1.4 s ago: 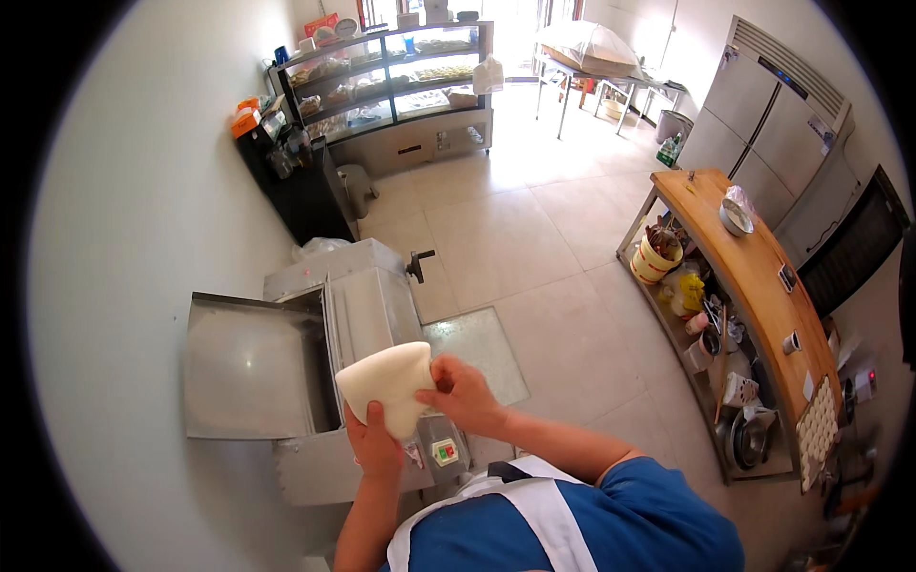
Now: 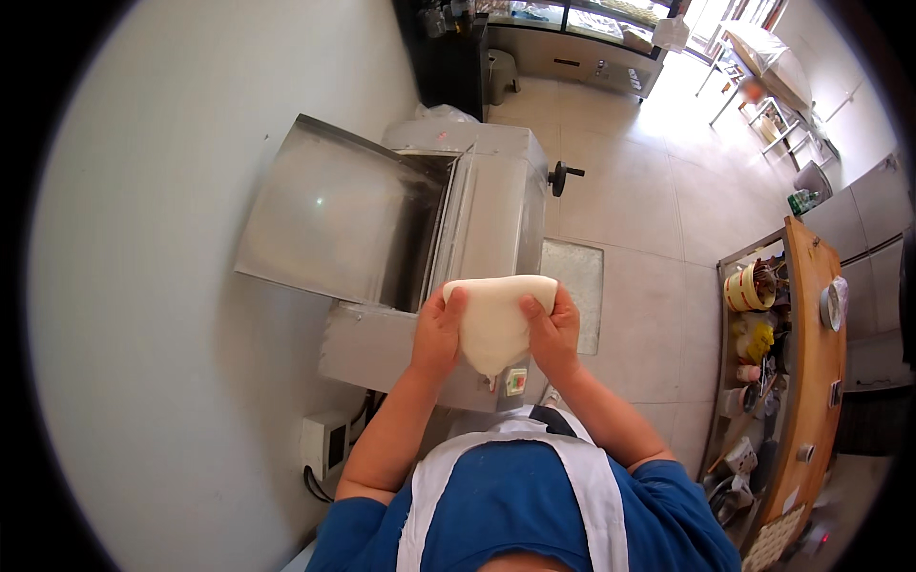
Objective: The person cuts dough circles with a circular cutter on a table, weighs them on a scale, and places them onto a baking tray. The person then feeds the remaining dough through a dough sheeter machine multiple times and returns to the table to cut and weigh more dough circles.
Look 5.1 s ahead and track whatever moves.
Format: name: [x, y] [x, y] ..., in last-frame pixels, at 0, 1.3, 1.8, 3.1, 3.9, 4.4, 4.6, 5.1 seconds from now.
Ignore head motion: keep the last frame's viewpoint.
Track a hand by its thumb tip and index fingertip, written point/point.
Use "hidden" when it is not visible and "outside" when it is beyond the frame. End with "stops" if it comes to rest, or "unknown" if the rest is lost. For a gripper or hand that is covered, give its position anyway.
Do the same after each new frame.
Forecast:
white dough sheet: [497, 317] [423, 276] hidden [556, 311] [554, 308] [563, 302] [528, 290] [496, 322]
left hand: [462, 295]/[472, 287] [370, 314]/[364, 301] [348, 347]/[339, 335] [343, 351]/[335, 335] [350, 353]/[340, 336] [444, 314]/[448, 289] [517, 296]/[531, 277] [487, 320]/[487, 302]
right hand: [520, 299]/[521, 292] [569, 347]/[572, 335] [541, 349]/[543, 346] [548, 315]/[554, 313] [550, 307]/[555, 307] [589, 291]/[565, 275] [528, 295]/[546, 266] [501, 299]/[510, 274]

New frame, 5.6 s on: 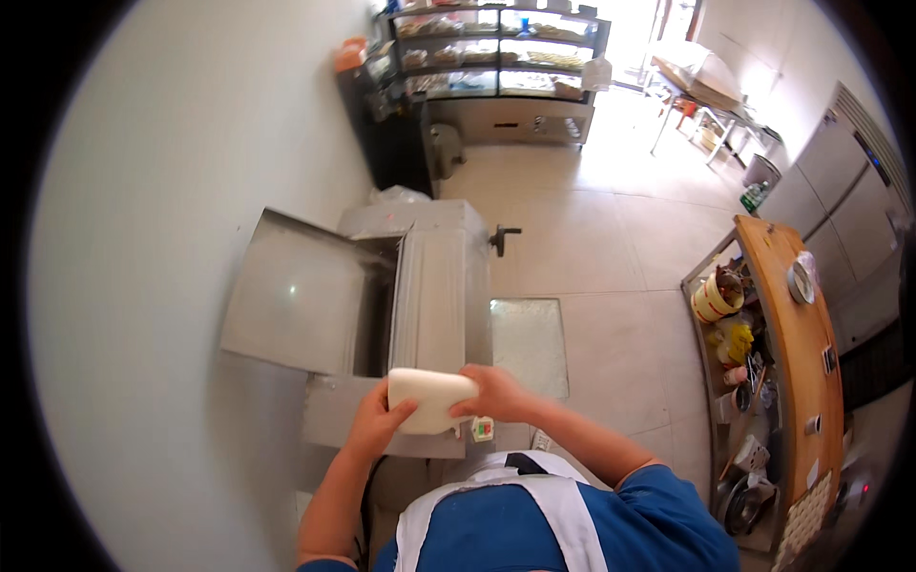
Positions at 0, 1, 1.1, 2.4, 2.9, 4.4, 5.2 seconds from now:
white dough sheet: [429, 398] [389, 340] [389, 340] [525, 363] [522, 355] [692, 424] [748, 402]
left hand: [415, 399]/[411, 378] [357, 344]/[342, 326] [353, 355]/[338, 337] unknown
right hand: [456, 416]/[460, 389] [541, 402]/[541, 385] [544, 400]/[545, 385] [544, 391]/[550, 382] [480, 459]/[481, 436] [682, 438]/[684, 427] [758, 426]/[759, 427]

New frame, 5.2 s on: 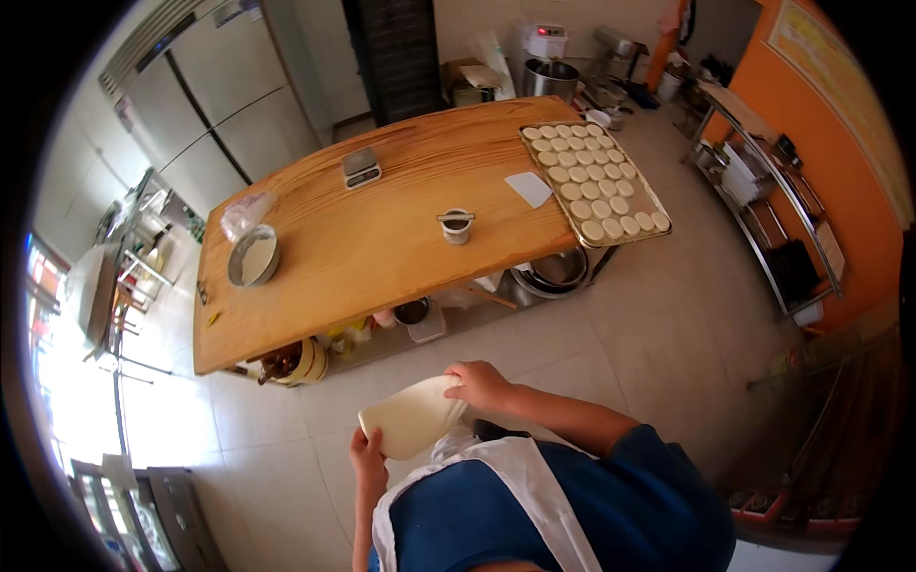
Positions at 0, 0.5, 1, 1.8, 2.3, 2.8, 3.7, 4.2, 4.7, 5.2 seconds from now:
white dough sheet: [412, 416] [360, 260] [360, 260] [360, 260] [360, 260] [360, 260] [360, 260] [358, 262] [353, 257] [353, 257]
round metal cutter with handle: [457, 226] [450, 222] [459, 240] [343, 267] [341, 254] [363, 249] [356, 251] [413, 233] stops
white dough circle: hidden hidden hidden hidden hidden hidden [349, 256] [334, 264] [317, 272] [330, 258]
white dough circle: hidden hidden hidden hidden hidden hidden [360, 244] [360, 244] [370, 207] [377, 185]
left hand: [375, 428]/[377, 423] [326, 299]/[326, 298] [361, 313]/[358, 293] [363, 320]/[363, 304] [359, 323]/[359, 302] [359, 325]/[360, 303] [356, 280]/[364, 288] [361, 285]/[356, 276] [323, 291]/[325, 288] [334, 280]/[338, 277]
right hand: [445, 394]/[445, 376] [450, 235]/[450, 222] [462, 254]/[464, 238] [351, 281]/[357, 266] [354, 271]/[359, 256] [372, 263]/[379, 248] [366, 277]/[380, 263] [389, 257]/[390, 244] [370, 205]/[377, 198] [415, 185]/[416, 180]

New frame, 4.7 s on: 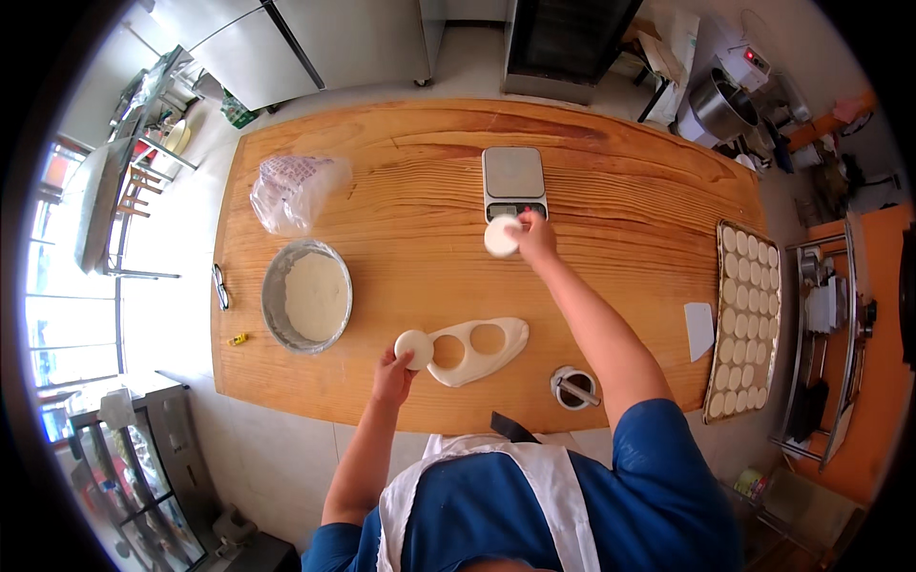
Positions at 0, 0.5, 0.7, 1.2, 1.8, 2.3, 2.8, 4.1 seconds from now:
white dough circle: [414, 349] [440, 345] [446, 347] [445, 342] [497, 177] [497, 177] [497, 177] [602, 373]
white dough circle: [502, 236] [512, 186] [512, 186] [510, 193] [577, 316] [579, 319] [517, 208] [684, 398]
left hand: [410, 351]/[411, 338] [432, 352]/[435, 341] [434, 350]/[440, 341] [437, 350]/[439, 337] [471, 184]/[467, 174] [377, 319]/[385, 327] [383, 318]/[389, 336] [657, 396]/[654, 388]
right hand: [503, 234]/[514, 222] [566, 214]/[568, 204] [563, 195]/[565, 185] [513, 191]/[521, 175] [593, 346]/[595, 335] [582, 314]/[581, 290] [516, 210]/[524, 195] [689, 411]/[692, 397]

